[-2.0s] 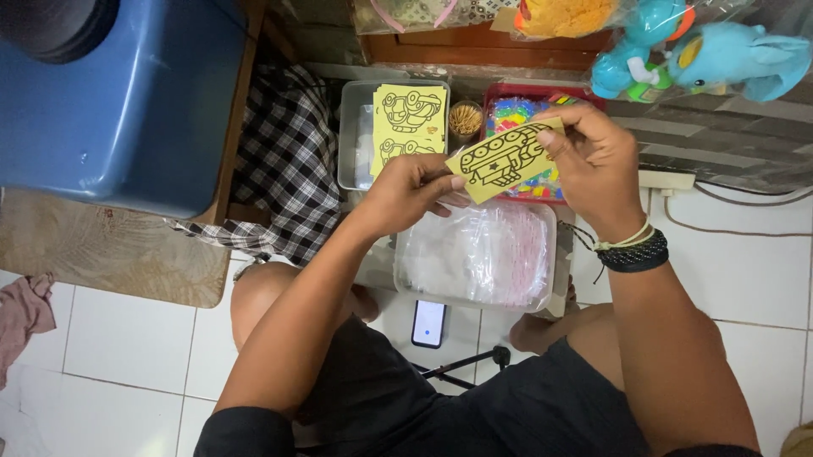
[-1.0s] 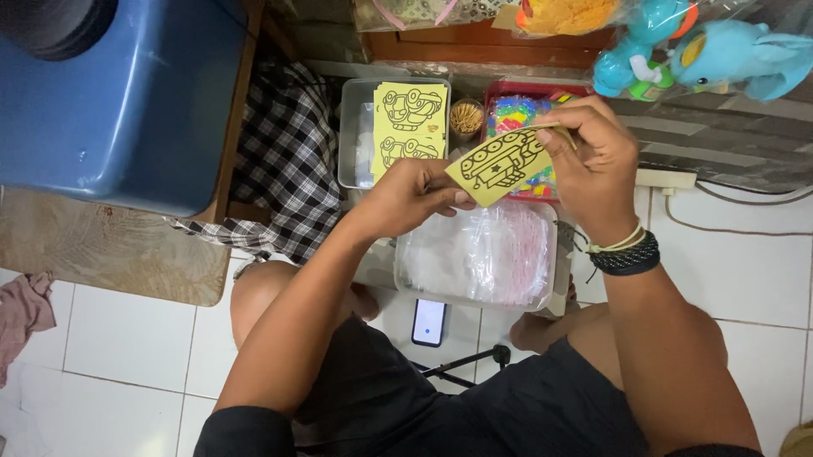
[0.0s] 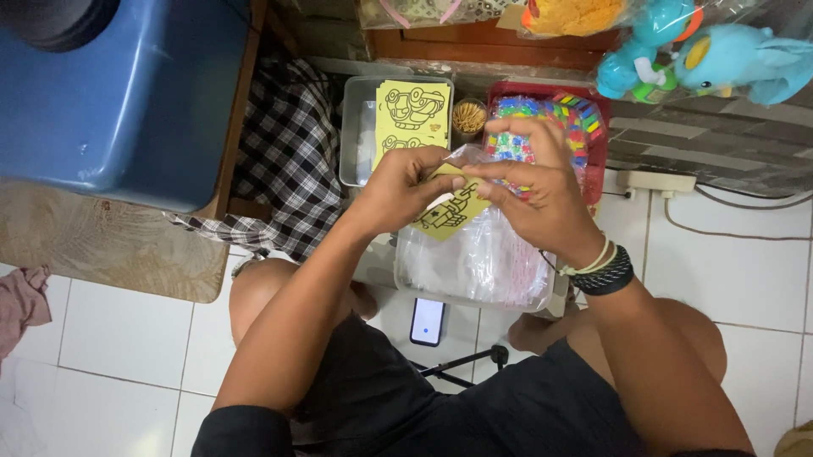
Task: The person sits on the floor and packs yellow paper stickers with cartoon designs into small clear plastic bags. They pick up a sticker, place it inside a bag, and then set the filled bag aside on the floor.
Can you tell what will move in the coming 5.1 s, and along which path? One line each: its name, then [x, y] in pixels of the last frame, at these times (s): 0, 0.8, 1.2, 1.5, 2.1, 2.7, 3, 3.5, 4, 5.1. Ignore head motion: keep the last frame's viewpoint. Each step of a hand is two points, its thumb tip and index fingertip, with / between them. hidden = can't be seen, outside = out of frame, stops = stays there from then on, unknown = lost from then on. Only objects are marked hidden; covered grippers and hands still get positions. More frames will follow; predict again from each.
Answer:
yellow tank sticker: [452, 206] [460, 193] [457, 184] [442, 170] [424, 149] [446, 166] [448, 172] [451, 176] [448, 176] [404, 110]
small clear plastic bag: [459, 190] [469, 178] [471, 165] [459, 142] [436, 117] [463, 147] [467, 153] [466, 160] [465, 155] [417, 76]
small multicolored packet: hidden hidden hidden hidden hidden [553, 113] [521, 138] [474, 168] [472, 171] [415, 116]
left hand: [459, 186]/[464, 172] [455, 200]/[459, 183] [453, 188]/[453, 175] [439, 171]/[434, 161] [420, 149]/[414, 134] [437, 174]/[432, 160] [440, 180]/[444, 157] [447, 186]/[452, 164] [454, 182]/[447, 170] [396, 124]/[393, 99]
right hand: [474, 178]/[462, 168] [492, 172]/[494, 161] [506, 161]/[508, 151] [554, 145]/[546, 146] [557, 153]/[559, 149] [550, 126]/[562, 96] [521, 143]/[517, 128] [491, 155]/[498, 141] [484, 158]/[481, 145] [484, 120]/[482, 114]

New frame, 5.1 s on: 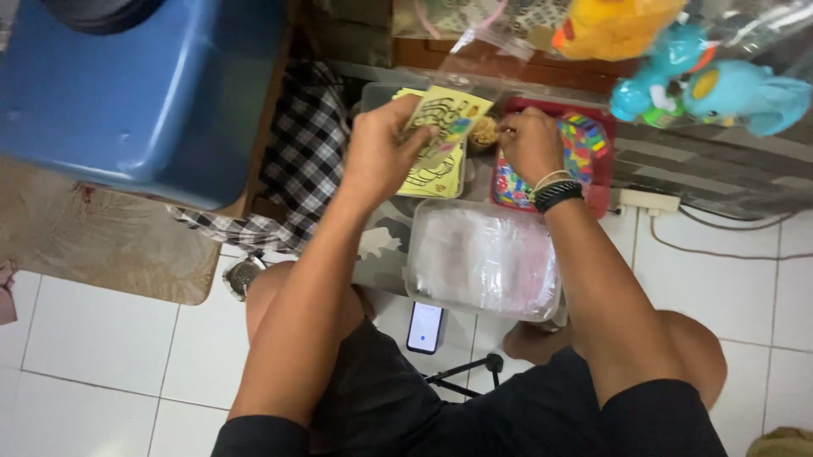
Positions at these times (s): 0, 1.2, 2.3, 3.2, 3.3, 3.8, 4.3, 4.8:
yellow tank sticker: [445, 123] [446, 116] [486, 187] [495, 197] [495, 193] [506, 190] [496, 190] [492, 187]
small clear plastic bag: [461, 91] [463, 85] [514, 174] [509, 179] [509, 175] [514, 175] [508, 175] [503, 169]
small multicolored packet: [455, 129] [451, 128] [502, 193] [504, 208] [505, 204] [514, 201] [509, 197] [501, 192]
wooden toothpick: hidden [502, 122] [546, 175] hidden hidden hidden hidden hidden
left hand: [436, 136]/[435, 112] [428, 130]/[429, 111] [465, 200]/[466, 180] [484, 203]/[486, 193] [486, 199]/[486, 190] [497, 190]/[500, 176] [492, 173]/[498, 166] [489, 158]/[500, 157]
right hand: [502, 138]/[501, 131] [513, 123]/[513, 122] [568, 173]/[568, 172] [559, 172]/[548, 165] [549, 175]/[552, 163] [549, 169]/[552, 171] [537, 167]/[537, 163] [531, 167]/[529, 167]

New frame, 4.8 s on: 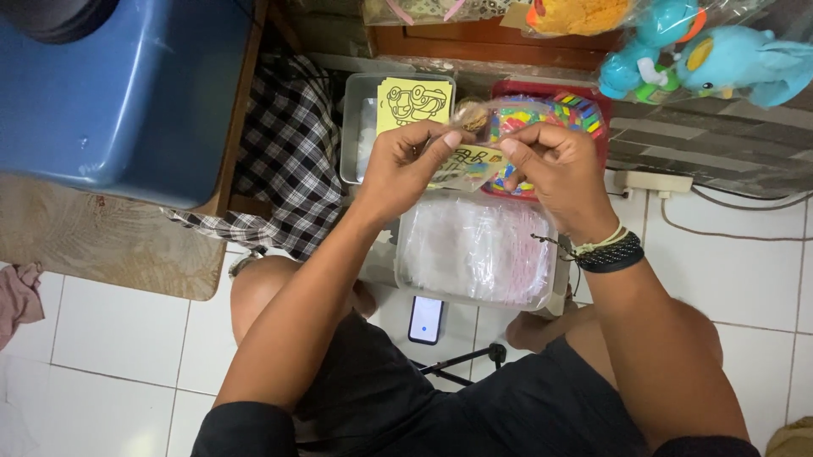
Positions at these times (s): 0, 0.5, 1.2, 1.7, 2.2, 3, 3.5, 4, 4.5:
yellow tank sticker: [465, 166] [465, 165] [472, 167] [463, 162] [464, 163] [471, 169] [480, 163] [606, 140] [640, 215]
small clear plastic bag: [475, 147] [475, 144] [483, 145] [469, 148] [468, 156] [471, 167] [480, 163] [606, 140] [638, 215]
small multicolored packet: [475, 171] [479, 168] [483, 173] [478, 167] [477, 167] [487, 174] [495, 165] [608, 144] [641, 224]
left hand: [457, 136]/[469, 135] [447, 132]/[449, 113] [466, 156]/[473, 135] [449, 141]/[453, 121] [440, 146]/[448, 128] [442, 148]/[444, 134] [442, 141]/[441, 127] [439, 131]/[442, 115] [402, 140]/[400, 129]
right hand: [505, 144]/[504, 144] [510, 137]/[504, 141] [518, 132]/[513, 127] [506, 148]/[513, 114] [501, 149]/[500, 134] [509, 143]/[510, 132] [517, 135]/[524, 128] [647, 118]/[651, 111] [658, 229]/[670, 209]

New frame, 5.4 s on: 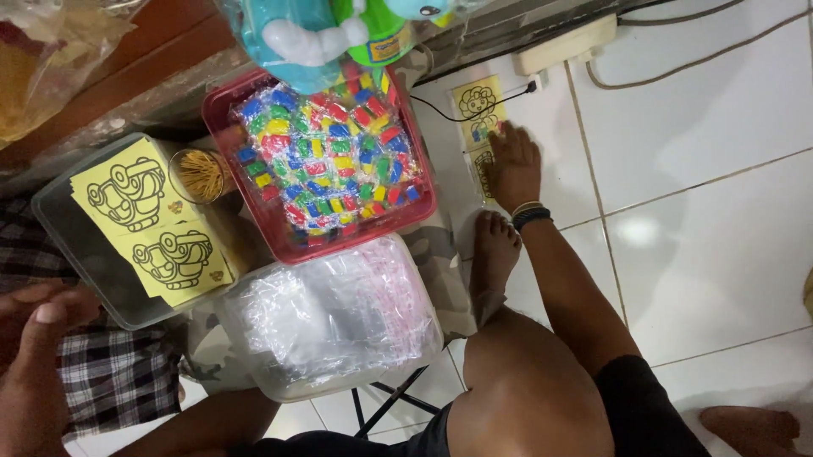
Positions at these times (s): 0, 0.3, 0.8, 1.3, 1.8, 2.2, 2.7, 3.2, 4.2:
yellow tank sticker: [489, 169] [481, 166] [485, 163] [490, 159] [493, 166] [492, 212] [492, 212] [492, 212] hidden
small clear plastic bag: [486, 171] [479, 169] [483, 164] [487, 160] [490, 167] [492, 212] [492, 212] [492, 212] hidden
left hand: [51, 306]/[48, 295] [53, 308]/[42, 300] [56, 306]/[50, 294] [56, 303]/[46, 291] [67, 306]/[50, 296] [105, 354]/[105, 333] [246, 319]/[248, 292] [214, 339]/[214, 307] [137, 408]/[147, 298]
right hand: [487, 163]/[493, 133] [486, 162]/[489, 131] [484, 171]/[487, 137] [490, 174]/[492, 150] [487, 186]/[499, 158] [593, 126]/[600, 126] [345, 263]/[331, 256] [374, 264]/[373, 254] [231, 299]/[242, 284]

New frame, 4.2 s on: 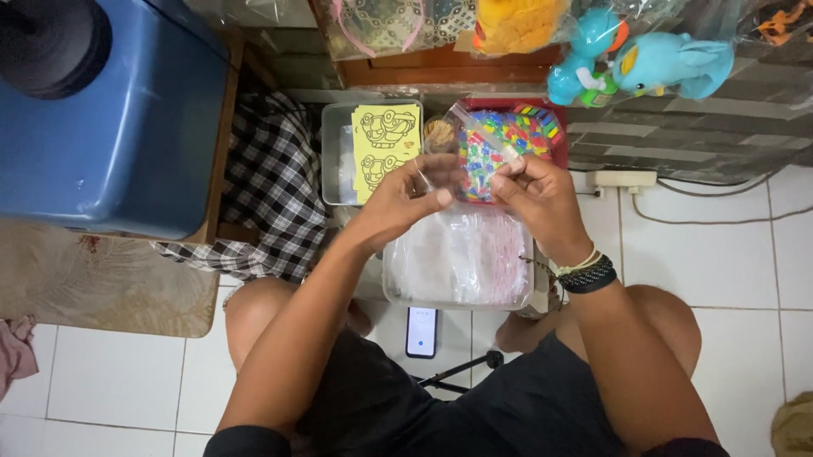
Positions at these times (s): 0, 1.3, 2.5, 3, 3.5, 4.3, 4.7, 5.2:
small clear plastic bag: [465, 155] [449, 186] [337, 115] [321, 100] [337, 105] [413, 160] [433, 174] [433, 190]
yellow car sticker: [384, 170] [384, 170] [384, 170] [372, 183] [373, 175] [507, 111] [499, 138] [481, 166]
left hand: [456, 197]/[455, 158] [451, 201]/[449, 188] [337, 153]/[336, 140] [323, 140]/[322, 131] [335, 136]/[333, 121] [402, 189]/[406, 181] [425, 203]/[431, 188] [426, 211]/[435, 192]
right hand: [495, 177]/[497, 175] [467, 196]/[476, 170] [398, 182]/[399, 155] [400, 174]/[392, 156] [406, 164]/[404, 154] [547, 128]/[572, 105] [539, 141]/[554, 117] [516, 153]/[513, 120]

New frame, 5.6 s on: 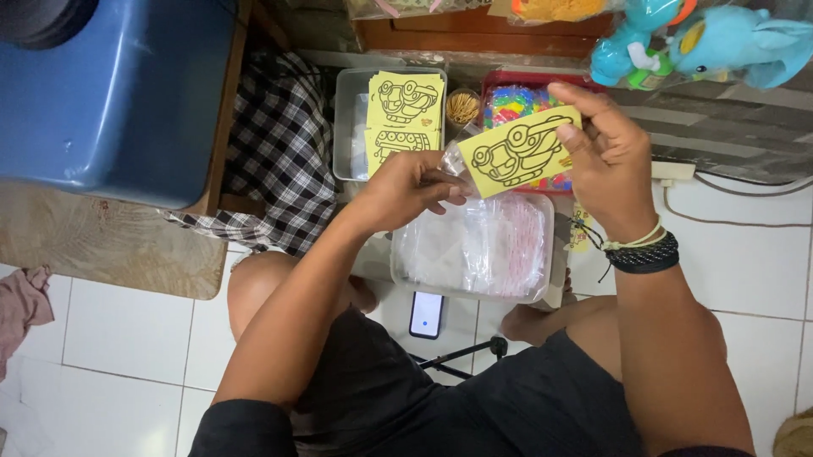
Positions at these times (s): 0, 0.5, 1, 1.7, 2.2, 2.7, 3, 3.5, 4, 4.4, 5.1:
small clear plastic bag: [460, 171] [465, 192] [465, 181] [454, 183] [456, 174] [455, 178] [466, 170] [456, 129] [432, 116] [428, 111] [471, 140]
yellow car sticker: [518, 151] [490, 173] [467, 186] [447, 195] [446, 191] [448, 195] [456, 189] [438, 155] [417, 146] [411, 140] [450, 159]
left hand: [455, 193]/[463, 180] [458, 195]/[462, 188] [452, 187]/[456, 184] [449, 178]/[456, 168] [447, 175]/[454, 163] [452, 179]/[458, 166] [444, 182]/[452, 171] [424, 143]/[425, 135] [407, 132]/[401, 138] [398, 128]/[399, 125] [433, 158]/[442, 142]
right hand: [560, 123]/[555, 87] [513, 145]/[528, 130] [496, 153]/[484, 150] [486, 169]/[475, 162] [488, 165]/[486, 146] [473, 179]/[475, 167] [487, 167]/[488, 161] [559, 117]/[552, 111] [534, 165]/[540, 147] [532, 168]/[533, 165] [557, 129]/[558, 117]

